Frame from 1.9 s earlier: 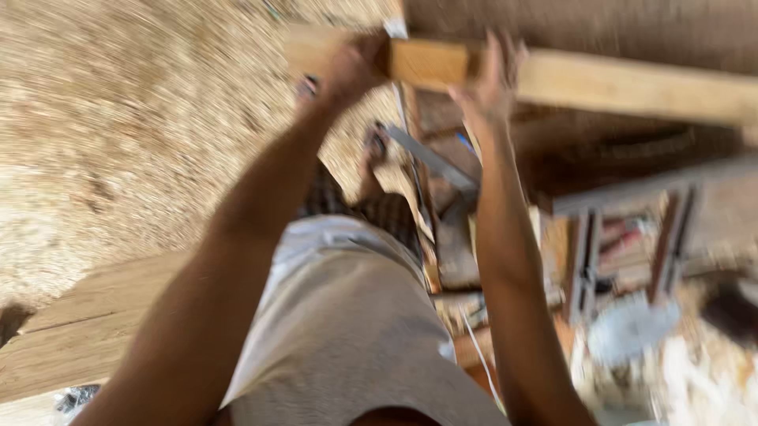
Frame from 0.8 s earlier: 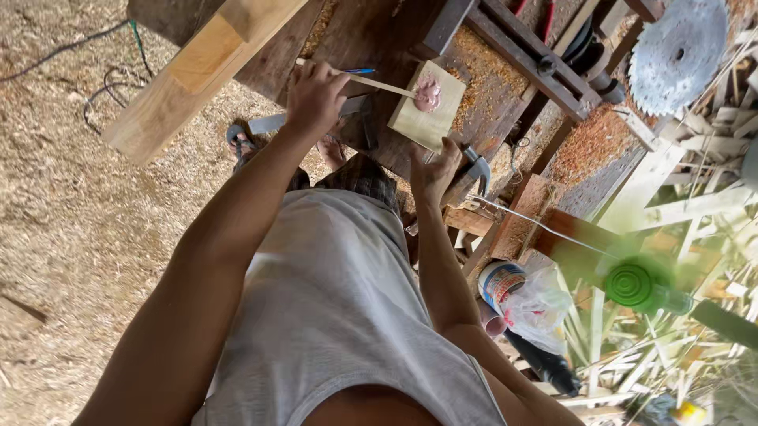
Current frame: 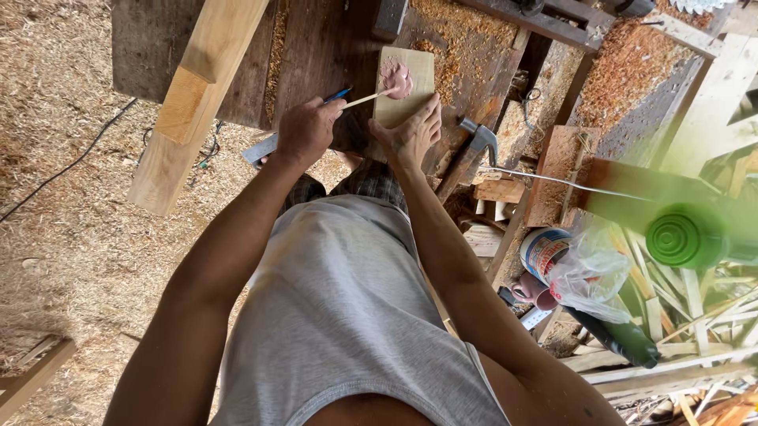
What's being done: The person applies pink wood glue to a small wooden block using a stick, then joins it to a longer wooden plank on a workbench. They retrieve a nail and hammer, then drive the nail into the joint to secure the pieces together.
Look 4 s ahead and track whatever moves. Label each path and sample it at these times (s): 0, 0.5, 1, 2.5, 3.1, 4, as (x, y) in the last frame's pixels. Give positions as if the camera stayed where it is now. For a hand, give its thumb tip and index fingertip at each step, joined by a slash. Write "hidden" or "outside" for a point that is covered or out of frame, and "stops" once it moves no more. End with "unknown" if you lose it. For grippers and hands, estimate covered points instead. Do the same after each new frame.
small wooden block: (181, 105) (181, 105) (181, 105) (175, 108) (140, 179) (156, 174)
thin wooden stick: (335, 108) (328, 127) (335, 125) (140, 280) (54, 316) outside
square wooden board with a blob of pink glue: (404, 90) (406, 90) (407, 89) (384, 124) stops
left hand: (338, 110)/(342, 100) (350, 125)/(354, 117) (353, 120)/(357, 114) (154, 270)/(149, 254) (82, 285)/(34, 263) (48, 286)/outside
right hand: (372, 122)/(442, 94) (371, 123)/(442, 95) (369, 126)/(444, 97) (199, 117)/(143, 97) (122, 136)/(96, 175) (143, 124)/(97, 157)

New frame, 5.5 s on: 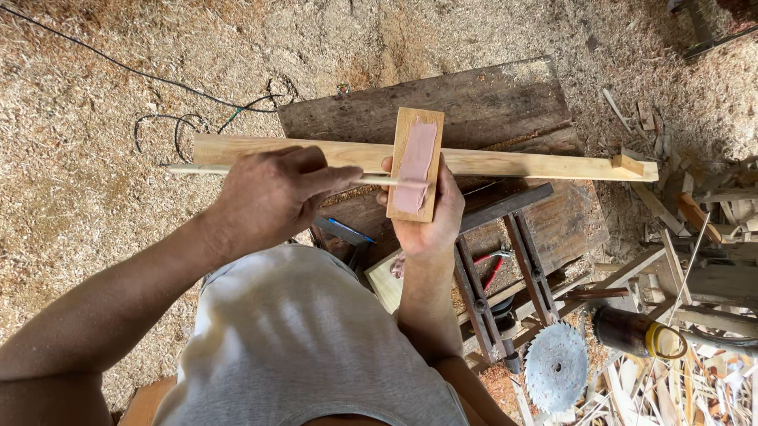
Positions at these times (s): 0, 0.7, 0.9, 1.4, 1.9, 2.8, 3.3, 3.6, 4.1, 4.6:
small wooden block: (415, 164) (419, 178) (423, 175) (438, 158) (437, 166) (448, 157) (442, 159) (453, 149) (447, 148) (445, 154)
thin wooden stick: (296, 175) (309, 125) (316, 127) (323, 173) (327, 122) (316, 153) (326, 95) (331, 141) (313, 153) (301, 156)
left hand: (321, 188)/(357, 174) (337, 133)/(368, 120) (341, 140)/(378, 126) (332, 191)/(380, 178) (347, 127)/(377, 114) (347, 156)/(376, 140) (354, 109)/(392, 99) (353, 164)/(389, 146) (342, 157)/(377, 154) (340, 162)/(372, 150)
right hand: (445, 166)/(418, 143) (453, 172)/(416, 152) (456, 170)/(418, 151) (467, 162)/(442, 135) (470, 166)/(434, 142) (477, 163)/(448, 135) (470, 159)/(439, 134) (484, 157)/(457, 128) (474, 157)/(452, 130) (472, 156)/(445, 131)

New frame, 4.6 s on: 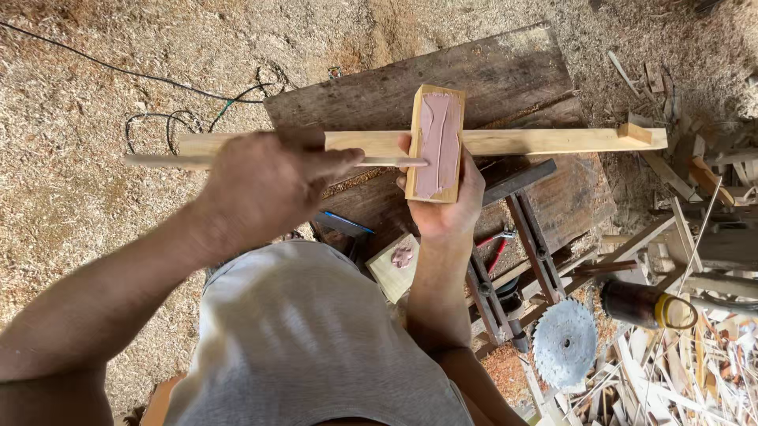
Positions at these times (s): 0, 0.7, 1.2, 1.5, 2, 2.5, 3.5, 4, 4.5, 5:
small wooden block: (436, 144) (443, 127) (442, 137) (438, 142) (477, 126) (505, 142) (467, 148) (458, 152) (467, 140) (457, 141)
thin wooden stick: (278, 161) (290, 150) (308, 118) (310, 93) (318, 157) (324, 161) (329, 162) (293, 145) (311, 189) (350, 141)
left hand: (321, 164)/(354, 148) (317, 186)/(358, 164) (354, 119)/(377, 106) (356, 106)/(386, 97) (346, 166)/(379, 150) (349, 169)/(381, 146) (338, 181)/(374, 120) (328, 133)/(361, 111) (346, 195)/(386, 175) (348, 140)/(394, 91)
right hand: (464, 144)/(434, 119) (470, 132)/(443, 104) (476, 134)/(431, 101) (475, 135)/(429, 110) (515, 139)/(497, 100) (525, 173)/(534, 137) (435, 162)/(489, 152) (424, 166)/(486, 162) (426, 149)/(490, 152) (418, 150)/(500, 152)

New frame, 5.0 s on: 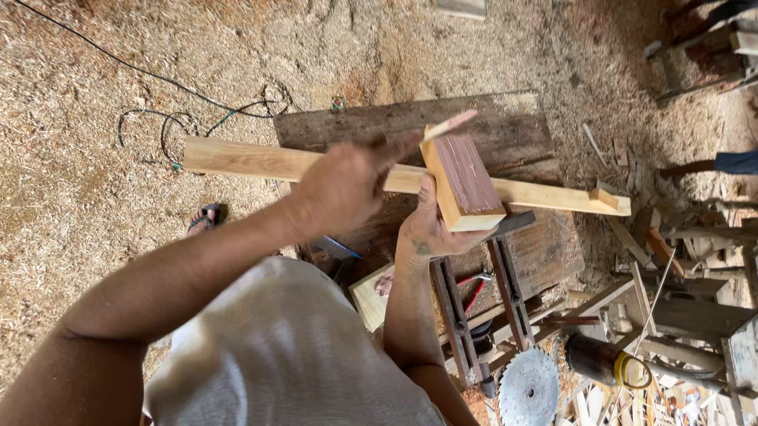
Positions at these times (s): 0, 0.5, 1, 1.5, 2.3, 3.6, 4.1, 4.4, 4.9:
small wooden block: (463, 180) (477, 174) (483, 170) (480, 171) (471, 180) (460, 167) (477, 164) (480, 160) (487, 163)
thin wooden stick: (370, 166) (381, 170) (382, 199) (341, 158) (327, 143) (351, 173) (381, 191) (420, 232) (425, 239)
left hand: (367, 165)/(416, 128) (387, 166)/(425, 138) (376, 221)/(419, 182) (355, 159)/(396, 148) (361, 145)/(388, 134) (382, 177)/(414, 167) (391, 190)/(412, 177) (430, 232)/(447, 220) (442, 235)/(464, 210)
right hand: (428, 183)/(500, 196) (440, 180)/(509, 194) (450, 171)/(509, 190) (445, 172)/(530, 203) (431, 182)/(493, 190) (419, 174)/(468, 177) (444, 171)/(498, 182) (455, 163)/(510, 215) (450, 157)/(500, 188)

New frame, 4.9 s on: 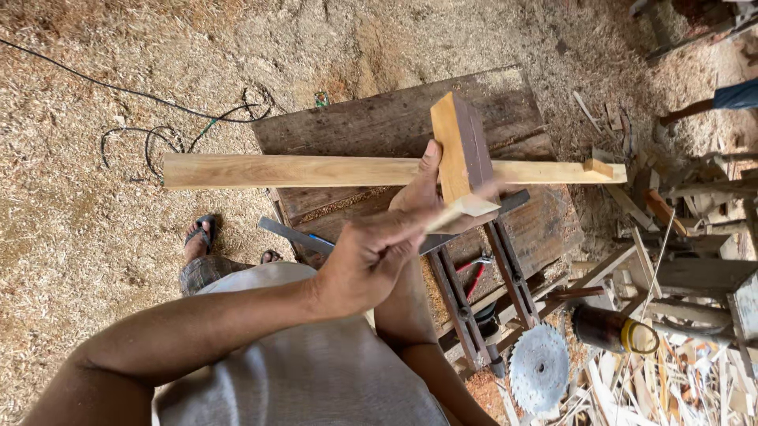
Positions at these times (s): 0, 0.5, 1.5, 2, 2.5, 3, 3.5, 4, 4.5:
small wooden block: (463, 153) (471, 154) (462, 158) (420, 175) (412, 196) (375, 231) (378, 228) (377, 224) (382, 249)
thin wooden stick: (403, 243) (343, 199) (305, 187) (327, 181) (333, 157) (277, 80) (298, 90) (276, 141) (303, 142)
left hand: (419, 236)/(438, 208) (353, 213)/(406, 188) (343, 193)/(377, 190) (321, 194)/(376, 157) (345, 159)/(382, 129) (292, 119)/(331, 139) (298, 103)/(340, 122) (288, 160)/(338, 157) (313, 169)/(356, 170)
right hand: (425, 151)/(479, 177) (438, 150)/(504, 178) (427, 159)/(498, 174) (460, 186)/(435, 150) (449, 206)/(421, 164) (401, 199)/(360, 216) (406, 214)/(371, 198) (401, 223)/(384, 198) (410, 252)/(388, 222)

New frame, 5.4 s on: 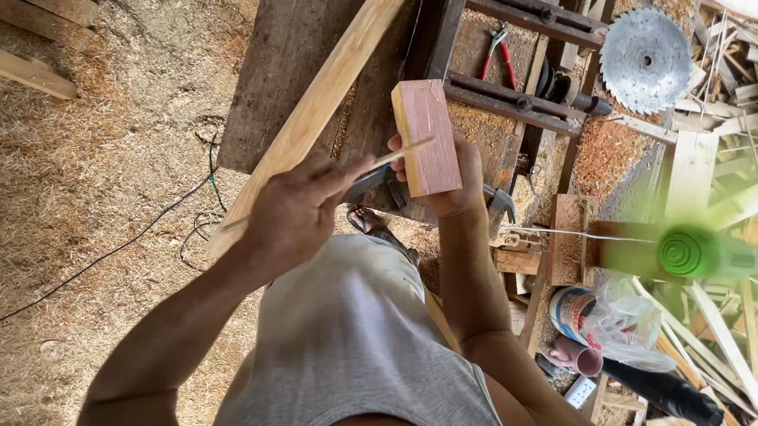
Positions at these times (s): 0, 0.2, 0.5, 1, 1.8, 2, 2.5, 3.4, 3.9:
small wooden block: (426, 137) (428, 137) (424, 153) (423, 185) (516, 204) (506, 228) (456, 192) (465, 182) (487, 184)
thin wooden stick: (327, 186) (314, 225) (295, 159) (297, 149) (377, 161) (372, 157) (373, 153) (409, 156) (389, 154)
left hand: (344, 189)/(371, 161) (365, 220)/(387, 194) (330, 154)/(346, 126) (338, 142)/(355, 114) (395, 159)/(395, 155) (388, 153)/(389, 153) (388, 152)/(392, 150) (423, 158)/(438, 161) (409, 154)/(413, 153)
right hand: (445, 129)/(409, 122) (445, 121)/(413, 115) (451, 126)/(413, 118) (454, 147)/(405, 155) (541, 205)/(524, 186) (528, 228)/(507, 213) (476, 187)/(457, 180) (482, 175)/(462, 169) (504, 181)/(483, 170)

